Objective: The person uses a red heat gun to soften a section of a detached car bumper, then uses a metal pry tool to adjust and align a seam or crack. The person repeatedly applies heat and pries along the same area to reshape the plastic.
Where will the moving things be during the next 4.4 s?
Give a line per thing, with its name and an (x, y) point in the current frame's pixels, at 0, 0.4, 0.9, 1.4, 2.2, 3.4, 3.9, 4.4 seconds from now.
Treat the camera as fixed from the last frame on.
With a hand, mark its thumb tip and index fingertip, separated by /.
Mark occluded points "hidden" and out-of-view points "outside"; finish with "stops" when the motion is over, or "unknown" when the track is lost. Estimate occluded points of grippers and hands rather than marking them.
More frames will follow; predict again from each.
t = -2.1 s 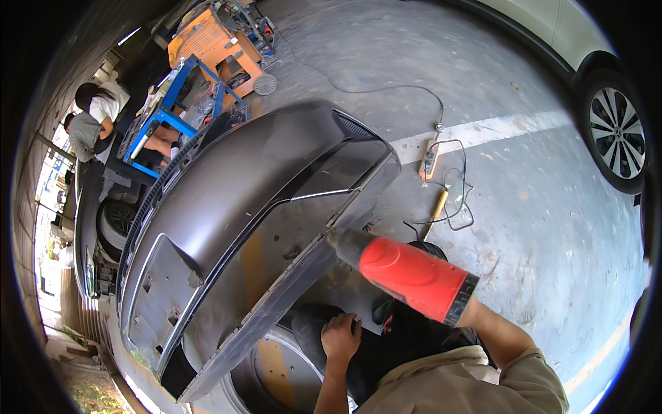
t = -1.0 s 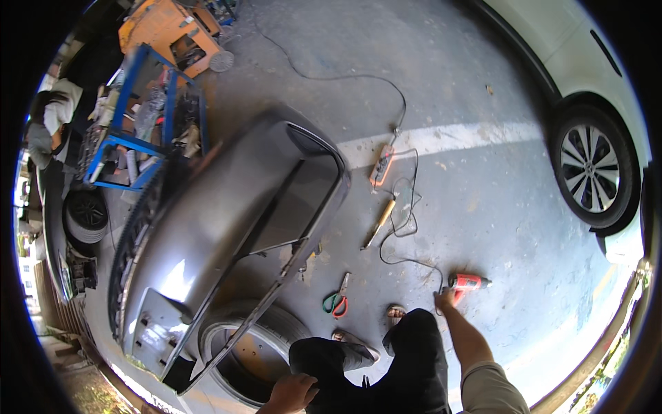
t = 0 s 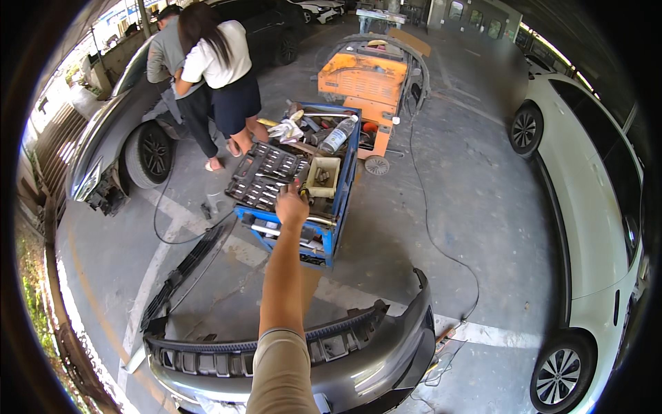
flat screwdriver pry tool: hidden (292, 194) (312, 377) outside outside outside stops
gray car bumper: (310, 373) (310, 373) (310, 373) (310, 373) (347, 341) (348, 340) stops
left hand: (305, 196)/(297, 185) (297, 194)/(298, 187) (322, 378)/(310, 380) (387, 412)/(381, 410) (379, 406)/(383, 397) (379, 406)/(386, 398) (382, 408)/(387, 400) (386, 405)/(387, 400)
right hand: (435, 410)/(430, 412) outside outside/(416, 412) outside outside outside/(386, 410) stops

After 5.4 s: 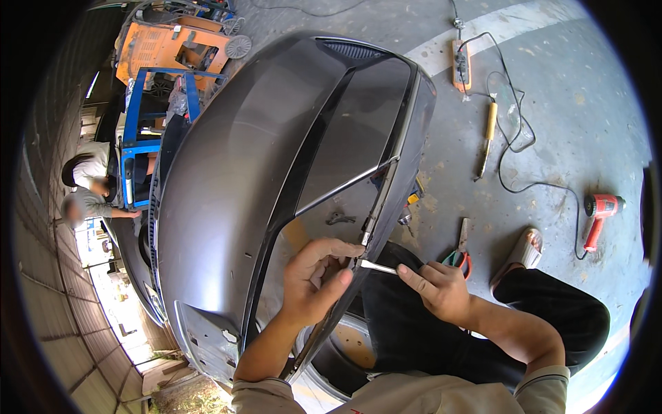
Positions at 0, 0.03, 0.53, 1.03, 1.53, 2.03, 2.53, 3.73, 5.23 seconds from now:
flat screwdriver pry tool: (418, 277) (418, 278) (413, 278) (420, 277) (423, 273) (431, 270) (425, 276) (381, 282) (383, 262)
gray car bumper: (259, 188) (259, 188) (258, 191) (259, 191) (255, 194) (229, 231) (232, 232) (260, 205) (260, 189)
left hand: (347, 272)/(348, 249) (349, 274)/(349, 250) (350, 273)/(344, 249) (350, 271)/(342, 247) (349, 275)/(342, 245) (354, 283)/(354, 240) (354, 275)/(354, 236) (341, 251)/(344, 232) (333, 221)/(343, 208)
right hand: (422, 287)/(397, 266) (422, 287)/(397, 266) (414, 284)/(393, 262) (421, 281)/(403, 263) (430, 282)/(406, 260) (443, 282)/(413, 260) (421, 281)/(409, 257) (374, 290)/(385, 258) (378, 278)/(385, 239)

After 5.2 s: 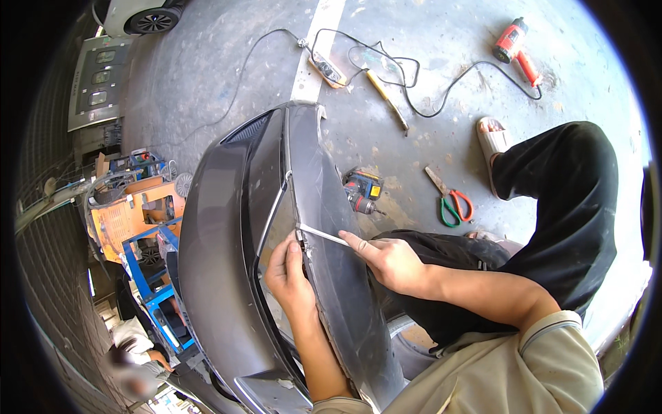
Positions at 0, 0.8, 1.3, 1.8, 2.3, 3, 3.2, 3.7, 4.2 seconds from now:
flat screwdriver pry tool: (362, 248) (357, 243) (363, 244) (348, 241) (384, 260) (392, 254) (392, 254) (396, 257) (401, 258)
gray car bumper: (243, 261) (242, 260) (242, 261) (240, 261) (241, 268) (244, 275) stops
left hand: (292, 244)/(297, 231) (290, 231)/(301, 228) (292, 229)/(305, 228) (302, 228)/(304, 228) (294, 253)/(301, 246) (316, 255)/(311, 242) (316, 255)/(311, 243) (314, 256)/(312, 242) (308, 251)/(308, 239)
right hand: (373, 264)/(345, 230) (370, 256)/(338, 224) (374, 258)/(344, 225) (354, 254)/(336, 223) (382, 269)/(364, 244) (394, 262)/(370, 240) (403, 262)/(370, 238) (413, 264)/(372, 239) (420, 270)/(379, 242)

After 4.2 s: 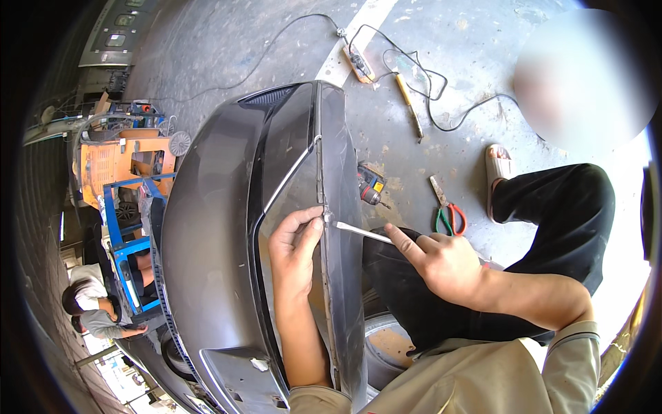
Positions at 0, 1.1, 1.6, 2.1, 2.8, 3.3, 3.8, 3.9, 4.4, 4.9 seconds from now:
flat screwdriver pry tool: (410, 246) (421, 215) (424, 215) (423, 209) (407, 169) (364, 175) (360, 195) (362, 196) hidden hidden
gray car bumper: (241, 233) (247, 271) (246, 267) (245, 264) (236, 258) (242, 253) (249, 267) (249, 274) (242, 314) (250, 328)
left hand: (317, 221)/(319, 209) (330, 201)/(345, 204) (335, 203)/(347, 202) (335, 203)/(346, 205) (324, 218)/(328, 227) (347, 227)/(329, 231) (343, 241)/(323, 237) (345, 239)/(324, 236) (345, 231)/(323, 230) (346, 222)/(329, 221)
right hand: (424, 262)/(393, 225) (434, 227)/(403, 202) (452, 228)/(404, 200) (448, 214)/(395, 192) (411, 182)/(394, 175) (366, 191)/(342, 183) (347, 212)/(333, 212) (346, 209)/(335, 213) (347, 200)/(331, 208) (350, 191)/(337, 199)

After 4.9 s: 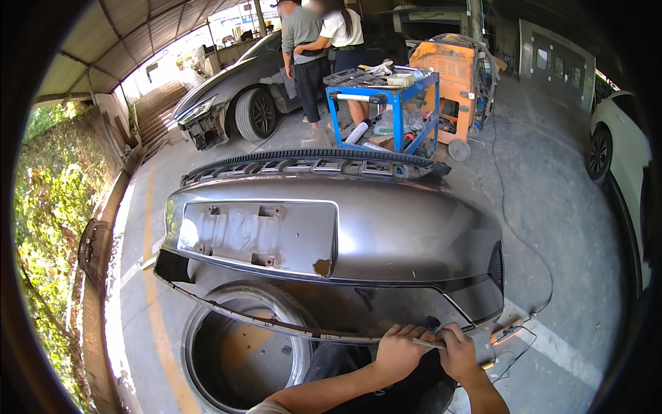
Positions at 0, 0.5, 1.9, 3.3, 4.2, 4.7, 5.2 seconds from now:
flat screwdriver pry tool: hidden hidden hidden (429, 364) (418, 373) (409, 376) (419, 379)
gray car bumper: (336, 243) (327, 241) (354, 244) (440, 273) (446, 275) (438, 272) (434, 270)
left hand: (424, 344)/(429, 335) (427, 345)/(430, 336) (426, 350)/(436, 337) (423, 337)/(424, 331) (431, 329)/(426, 329) (422, 328)/(422, 326) (412, 337)/(421, 331)
right hand: (439, 345)/(439, 339) (441, 341)/(448, 337) (440, 346)/(441, 341) (430, 365)/(420, 367) (416, 374)/(412, 368) (407, 379)/(406, 371) (418, 384)/(413, 386)

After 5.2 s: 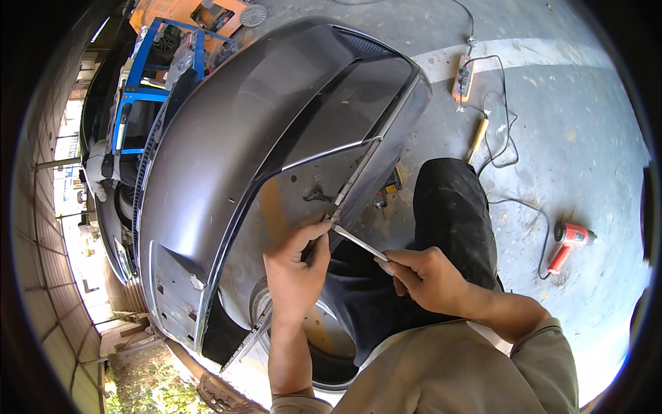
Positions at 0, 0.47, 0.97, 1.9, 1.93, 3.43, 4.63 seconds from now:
flat screwdriver pry tool: (388, 260) (397, 253) (403, 248) (413, 242) (413, 242) (414, 240) (407, 246)
left hand: (321, 236)/(322, 222) (324, 235)/(324, 222) (323, 233)/(325, 220) (327, 234)/(327, 213) (327, 234)/(327, 214) (339, 201)/(326, 217) (330, 230)/(328, 210)
right hand: (391, 268)/(391, 272) (403, 259)/(397, 253) (413, 262)/(395, 236) (417, 256)/(400, 228) (417, 256)/(401, 228) (422, 251)/(401, 227) (407, 253)/(403, 240)

